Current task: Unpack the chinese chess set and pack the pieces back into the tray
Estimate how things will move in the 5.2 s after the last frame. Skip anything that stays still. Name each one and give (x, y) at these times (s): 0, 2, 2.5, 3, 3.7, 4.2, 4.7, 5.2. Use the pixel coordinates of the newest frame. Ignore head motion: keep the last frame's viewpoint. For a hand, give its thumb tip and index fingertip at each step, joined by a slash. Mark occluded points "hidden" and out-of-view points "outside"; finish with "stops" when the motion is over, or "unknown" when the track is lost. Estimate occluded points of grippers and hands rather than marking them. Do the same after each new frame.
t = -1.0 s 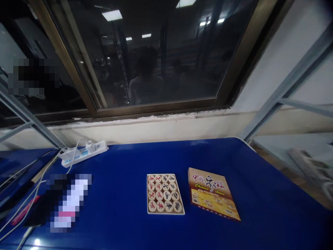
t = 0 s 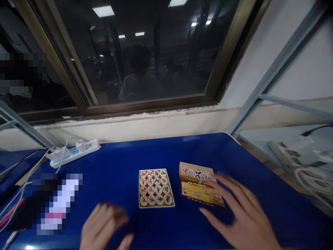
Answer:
red soldier chess piece: (144, 201) (144, 201) (144, 201) (144, 201) (145, 200) (145, 197) (153, 219) (154, 206)
black elephant chess piece: (168, 199) (168, 199) (168, 199) (168, 199) (169, 197) (169, 195) (170, 215) (161, 201)

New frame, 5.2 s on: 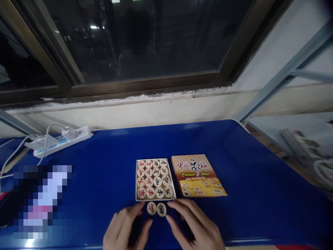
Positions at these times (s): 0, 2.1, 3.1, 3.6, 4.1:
red chariot chess piece: (150, 193) (143, 207) (143, 201) stops
black chariot chess piece: (160, 192) (172, 207) (170, 200) stops
red character chess piece: (140, 182) (140, 182) (142, 178) (133, 187) hidden
black character chess piece: (166, 181) (166, 181) (166, 176) (175, 190) (179, 201)
right hand: (174, 214)/(167, 204) (171, 209)/(169, 208) (169, 183)/(164, 179) (180, 195)/(175, 190) (184, 209)/(179, 203)

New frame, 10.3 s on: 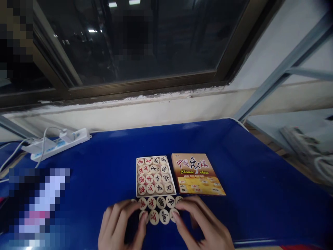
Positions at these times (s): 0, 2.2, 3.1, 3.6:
red advisor chess piece: (140, 170) (133, 219) stops
black advisor chess piece: (164, 169) (183, 216) stops
red horse chess piece: (140, 162) hidden hidden (151, 179)
black horse chess piece: (163, 160) hidden hidden (160, 178)
left hand: (139, 203)/(141, 199) (123, 206)/(131, 203) (141, 175)/(145, 170) (145, 182)/(150, 176)
right hand: (178, 207)/(173, 206) (189, 207)/(181, 202) (163, 177)/(158, 176) (163, 179)/(161, 177)

